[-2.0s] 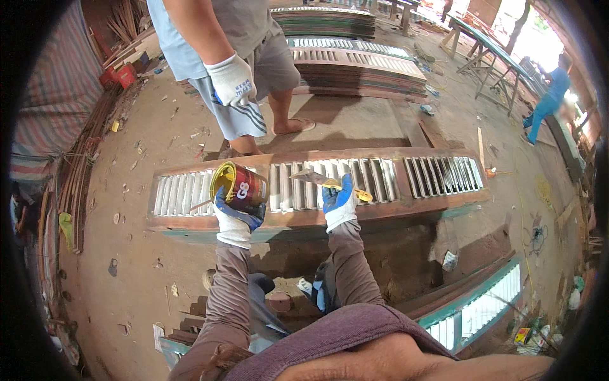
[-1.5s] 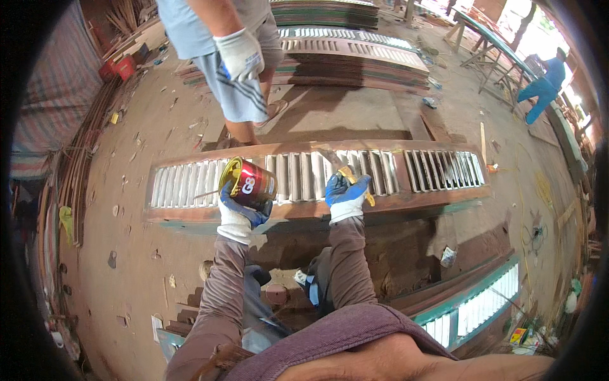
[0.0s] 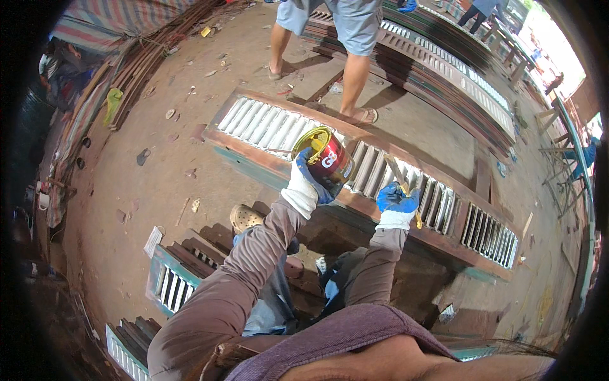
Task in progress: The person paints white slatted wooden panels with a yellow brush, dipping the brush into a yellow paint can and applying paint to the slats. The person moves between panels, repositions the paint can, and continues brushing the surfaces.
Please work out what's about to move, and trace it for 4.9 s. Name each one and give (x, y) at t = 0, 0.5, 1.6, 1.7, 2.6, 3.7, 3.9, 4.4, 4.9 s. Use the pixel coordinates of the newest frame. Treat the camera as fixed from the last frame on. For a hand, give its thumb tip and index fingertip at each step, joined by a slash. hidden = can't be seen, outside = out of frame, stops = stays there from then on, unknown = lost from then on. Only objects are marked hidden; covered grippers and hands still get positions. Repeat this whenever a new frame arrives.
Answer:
red can with yellow paint: (324, 154) (320, 153) (324, 154) (318, 156) (327, 162) (343, 163) (376, 191) (397, 232) (413, 290)
yellow-handled putty knife: (403, 188) (402, 185) (396, 184) (389, 181) (403, 194) (432, 260) (416, 324) (394, 334) (377, 331)
wooden stirring stick: (283, 151) (279, 152) (279, 150) (273, 152) (284, 149) hidden hidden (394, 201) (410, 268)
left hand: (308, 147)/(329, 151) (305, 148)/(325, 152) (309, 144)/(327, 146) (303, 145)/(319, 146) (330, 168)/(335, 158) (340, 163)/(346, 155) (368, 203)/(375, 187) (382, 238)/(398, 226) (424, 274)/(412, 265)
right hand: (421, 188)/(405, 180) (420, 186)/(404, 179) (414, 187)/(400, 180) (408, 186)/(395, 179) (417, 188)/(412, 179) (439, 244)/(451, 245) (416, 317)/(433, 313) (403, 328)/(404, 327) (381, 334)/(386, 324)

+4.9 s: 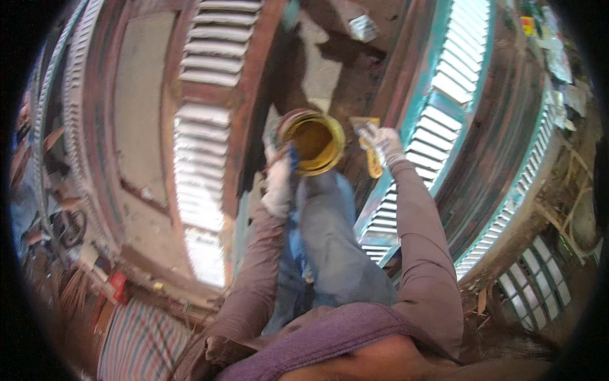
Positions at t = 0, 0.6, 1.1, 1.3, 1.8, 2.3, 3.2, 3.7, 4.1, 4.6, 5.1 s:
red can with yellow paint: (309, 142) (401, 165) (415, 188) (416, 184) stops
yellow-handled putty knife: (369, 145) (375, 225) (325, 266) (316, 264) (306, 248) (364, 237) (378, 207) (330, 246) (336, 224) stops
wooden stirring stick: (281, 155) (359, 165) (418, 174) (417, 182) (424, 160) (437, 184) (432, 191) stops
left hand: (285, 144)/(280, 139) (407, 165)/(400, 134) (416, 181)/(425, 175) (414, 186)/(421, 181) (425, 170)/(420, 157) (450, 181)/(444, 173) (438, 188)/(436, 186) (383, 169)/(410, 143) (272, 191)/(297, 177) (261, 184)/(269, 177) (262, 177)/(265, 172)
right hand: (375, 139)/(363, 130) (382, 212)/(380, 208) (336, 257)/(334, 252) (329, 257)/(327, 251) (310, 240)/(311, 239) (370, 229)/(368, 226) (385, 197)/(382, 190) (331, 243)/(341, 247) (333, 225)/(344, 226) stops

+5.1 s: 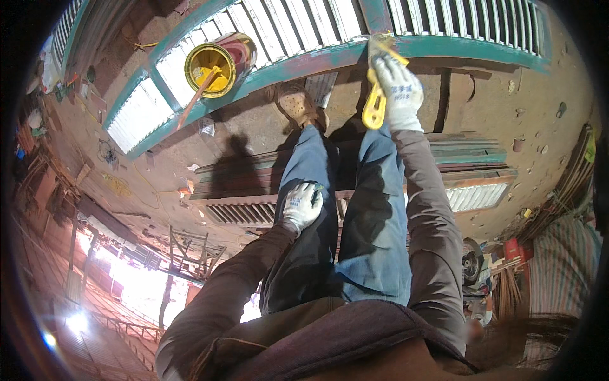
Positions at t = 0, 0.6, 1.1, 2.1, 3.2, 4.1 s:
yellow-handled putty knife: (379, 81) (377, 71) (421, 103) (536, 102) (539, 110) (549, 116)
left hand: (318, 195)/(318, 189) (320, 194)/(319, 188) (318, 192)/(315, 187) (439, 11)/outside (445, 2)/(431, 3) outside/(426, 1)
right hand: (383, 79)/(377, 60) (383, 70)/(382, 49) (417, 102)/(408, 101) (536, 96)/(539, 91) (542, 108)/(534, 100) (551, 106)/(549, 108)

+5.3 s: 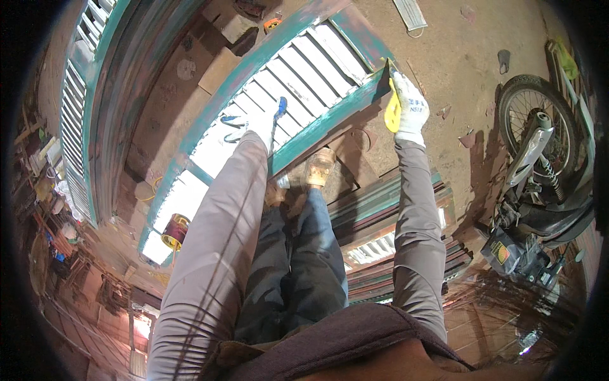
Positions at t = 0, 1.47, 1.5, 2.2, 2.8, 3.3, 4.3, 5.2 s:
yellow-handled putty knife: (391, 93) (409, 86) (403, 84) (353, 48) (367, 53) (379, 45) (425, 104) (417, 128)
left hand: (277, 101)/(270, 109) (287, 103)/(246, 117) (289, 103)/(239, 118) (289, 100)/(226, 124) (289, 101)/(229, 128) unknown
right hand: (396, 92)/(393, 74) (406, 82)/(398, 69) (402, 77)/(393, 64) (356, 41)/(344, 28) (363, 43)/(350, 32) (373, 35)/(363, 24) (418, 95)/(408, 85) (405, 125)/(409, 112)

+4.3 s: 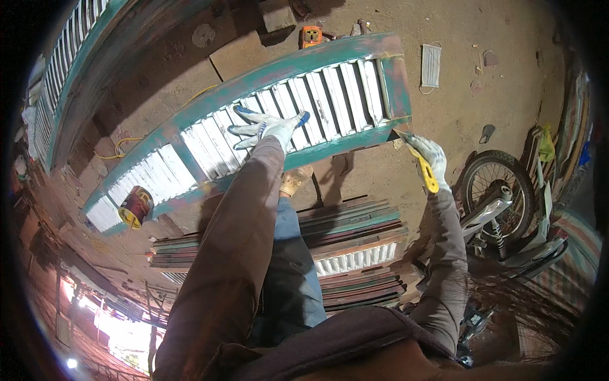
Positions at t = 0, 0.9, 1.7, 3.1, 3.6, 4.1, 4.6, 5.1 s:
yellow-handled putty knife: (419, 158) (404, 174) (412, 122) (187, 138) (197, 172) (194, 163) (196, 163) (193, 152)
right hand: (416, 149)/(411, 138) (394, 169)/(401, 159) (411, 116)/(409, 102) (191, 142)/(188, 127) (197, 168)/(199, 153) (197, 161)/(193, 145) (198, 159)/(197, 145) (196, 152)/(196, 137)

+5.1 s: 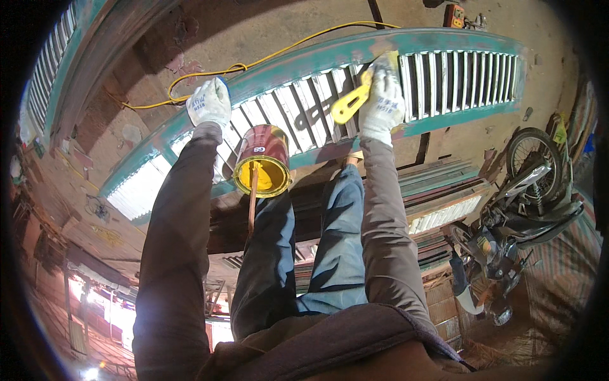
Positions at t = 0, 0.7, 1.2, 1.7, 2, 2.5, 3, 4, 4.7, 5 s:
yellow-handled putty knife: (367, 87) (375, 83) (370, 108) (379, 146) (389, 166) (375, 138) (385, 142) (395, 185) (380, 210) (381, 208)
left hand: (221, 83)/(217, 84) (222, 84)/(217, 86) (222, 83)/(219, 84) (221, 82)/(216, 84) (215, 82)/(211, 82) (212, 72)/(205, 73) (213, 72)/(206, 74) (221, 73)/(217, 75) (259, 193)/(238, 173) (255, 181)/(249, 172)
right hand: (373, 88)/(381, 70) (377, 84)/(387, 64) (379, 100)/(378, 83) (380, 136)/(384, 119) (390, 157)/(397, 145) (383, 135)/(386, 119) (393, 135)/(397, 122) (391, 166)/(393, 155) (365, 208)/(368, 198) (364, 206)/(367, 196)

